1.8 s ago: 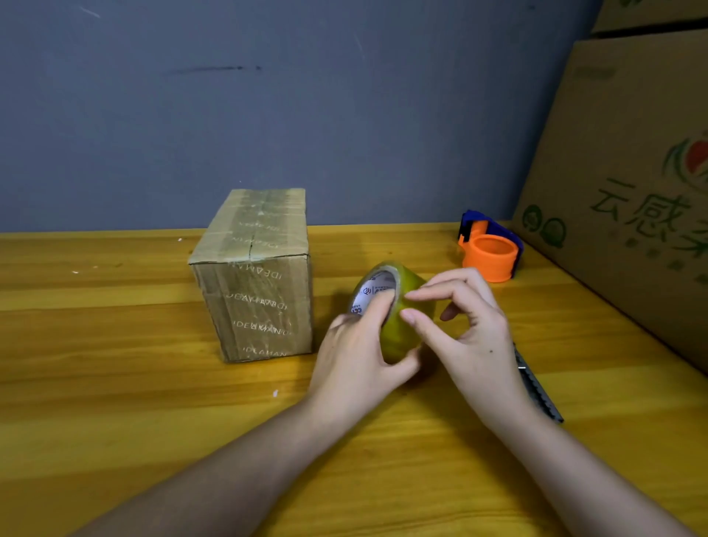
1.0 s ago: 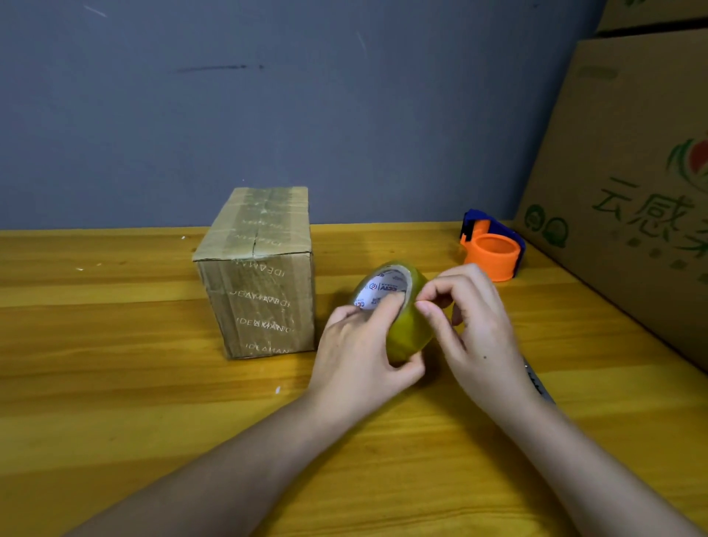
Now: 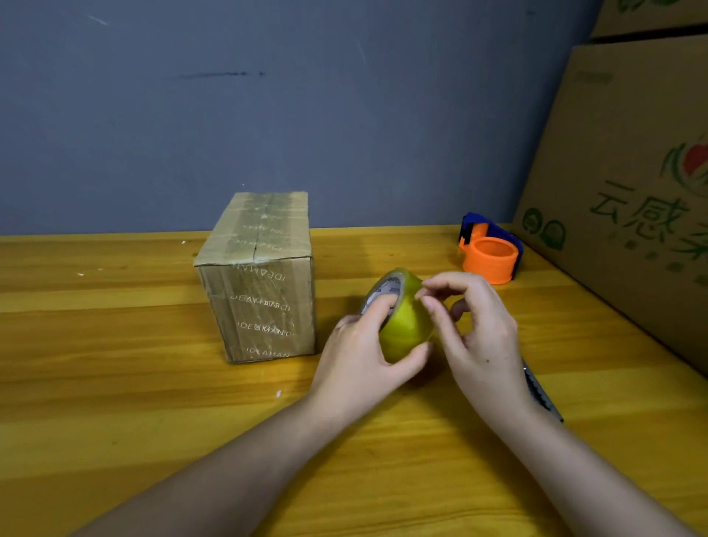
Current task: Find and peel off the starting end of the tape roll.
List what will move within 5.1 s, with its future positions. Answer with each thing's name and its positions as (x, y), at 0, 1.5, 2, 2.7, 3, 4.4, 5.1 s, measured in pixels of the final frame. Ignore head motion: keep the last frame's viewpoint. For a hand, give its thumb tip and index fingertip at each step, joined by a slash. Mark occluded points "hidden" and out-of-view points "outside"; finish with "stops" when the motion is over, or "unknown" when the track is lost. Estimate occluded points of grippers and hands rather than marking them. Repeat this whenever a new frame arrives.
roll of yellowish clear tape: (398, 314) (394, 309) (398, 365) (371, 379) (379, 395) (372, 401) (383, 398)
left hand: (434, 344)/(413, 302) (428, 330)/(425, 317) (408, 326)/(415, 345) (401, 335)/(390, 361) (408, 319)/(409, 363) (377, 260)/(348, 248) (401, 226)/(398, 234)
right hand: (426, 297)/(421, 282) (421, 296)/(417, 269) (422, 268)/(416, 253) (403, 270)/(403, 265) (393, 236)/(391, 228) (379, 196)/(380, 159) (418, 192)/(433, 148)

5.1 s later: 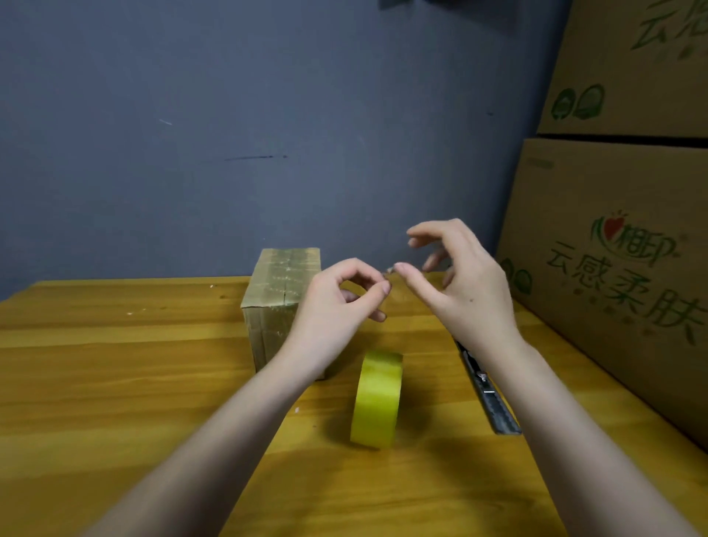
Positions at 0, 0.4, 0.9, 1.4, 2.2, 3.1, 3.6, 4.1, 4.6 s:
roll of yellowish clear tape: (377, 399) (377, 395) (370, 381) (368, 385) (380, 395) (383, 386) (384, 390) (382, 386) (384, 392)
left hand: (388, 282)/(386, 288) (380, 271)/(379, 286) (380, 272)/(383, 290) (376, 270)/(380, 295) (372, 266)/(365, 292) (399, 284)/(385, 297) (396, 296)/(392, 307) (388, 287)/(377, 307) (384, 289)/(364, 304)
right hand: (398, 262)/(408, 233) (396, 282)/(406, 263) (414, 286)/(419, 283) (395, 291)/(393, 276) (402, 290)/(398, 290) (406, 289)/(404, 285) (403, 289)/(401, 288) (415, 282)/(410, 267) (405, 291)/(397, 290)

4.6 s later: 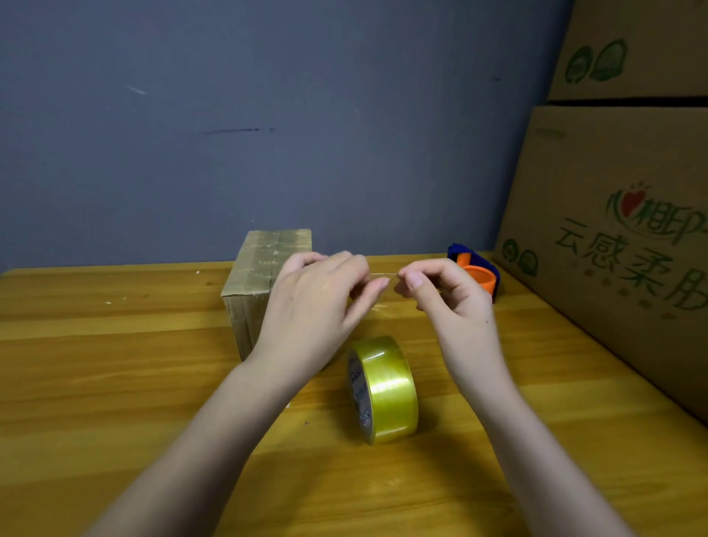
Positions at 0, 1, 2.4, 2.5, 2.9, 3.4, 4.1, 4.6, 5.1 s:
roll of yellowish clear tape: (383, 390) (380, 387) (359, 385) (357, 380) (351, 368) (347, 369) (350, 353) (391, 397) (386, 408)
left hand: (382, 273)/(359, 291) (393, 351)/(404, 356) (372, 336)/(379, 370) (369, 337)/(376, 369) (366, 347)/(368, 371) (372, 370)/(363, 377) (399, 385)/(365, 296) (427, 448)/(408, 380) (440, 466)/(408, 408)
right hand: (405, 275)/(396, 275) (398, 266)/(387, 258) (394, 268)/(392, 273) (394, 271)/(390, 275) (380, 286)/(377, 291) (366, 302)/(360, 310) (349, 318)/(347, 289) (369, 299)/(337, 350) (372, 304)/(335, 366)

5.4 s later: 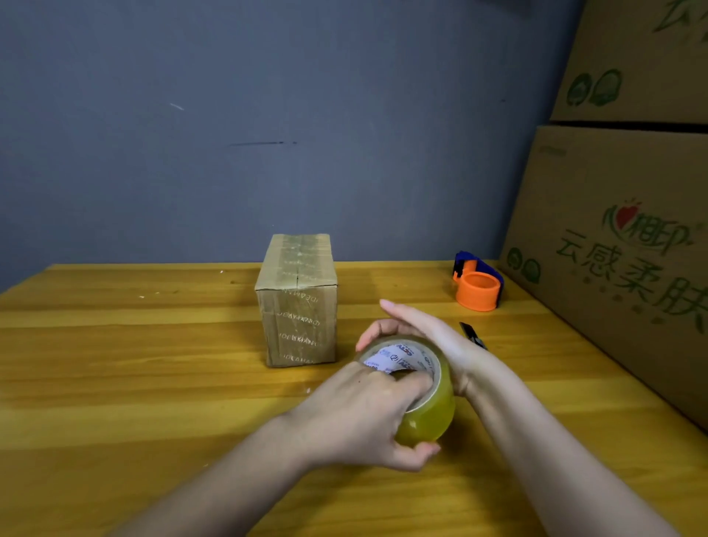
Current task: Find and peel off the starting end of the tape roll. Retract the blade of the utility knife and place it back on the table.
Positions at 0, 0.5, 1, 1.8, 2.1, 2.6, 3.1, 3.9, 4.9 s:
roll of yellowish clear tape: (407, 387) (395, 360) (431, 302) stops
black and silver utility knife: (473, 337) (473, 337) (473, 337) (473, 337) (473, 337) (473, 337) (543, 379) (409, 294) (408, 302)
left hand: (438, 440)/(419, 394) (440, 396)/(423, 348) (436, 334)/(438, 307) (425, 308)/(435, 286) (427, 312)/(436, 286) (478, 353)/(472, 334) (499, 358)/(511, 350) (390, 318)/(392, 346) (409, 330)/(421, 363)
right hand: (374, 302)/(358, 351) (437, 287)/(419, 298) (453, 285)/(452, 277) (445, 292)/(456, 278) (445, 295)/(454, 282) (484, 327)/(484, 316) (481, 364)/(489, 331) (387, 309)/(380, 299) (404, 308)/(395, 301)

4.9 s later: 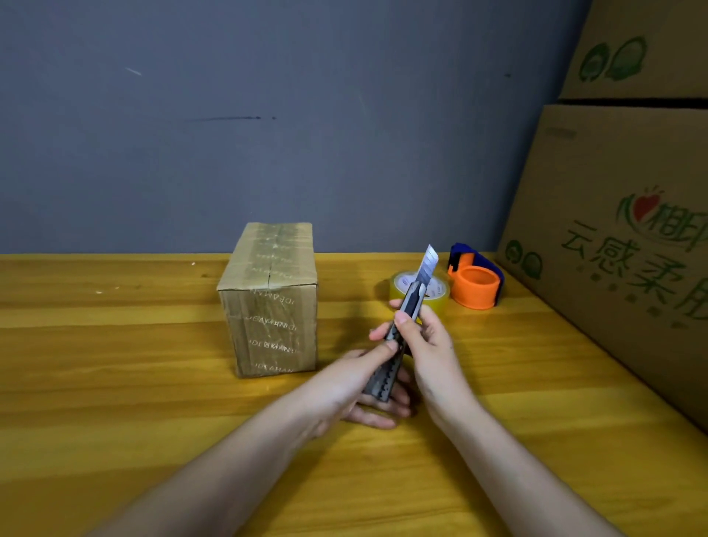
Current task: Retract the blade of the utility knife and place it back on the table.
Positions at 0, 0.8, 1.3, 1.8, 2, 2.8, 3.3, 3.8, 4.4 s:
black and silver utility knife: (403, 327) (391, 332) (392, 339) (389, 339) (389, 339) (389, 328) (385, 325) (373, 312) (369, 313)
left hand: (401, 337)/(414, 375) (393, 349)/(409, 347) (399, 371)/(419, 358) (398, 381)/(421, 360) (398, 382)/(420, 360) (390, 370)/(392, 347) (388, 376)/(370, 308) (370, 341)/(373, 319) (363, 328)/(360, 324)
right hand: (396, 311)/(385, 303) (383, 325)/(373, 314) (374, 340)/(375, 310) (372, 352)/(370, 307) (373, 354)/(370, 311) (373, 341)/(372, 323) (372, 334)/(376, 315) (374, 332)/(374, 304) (371, 320)/(370, 325)

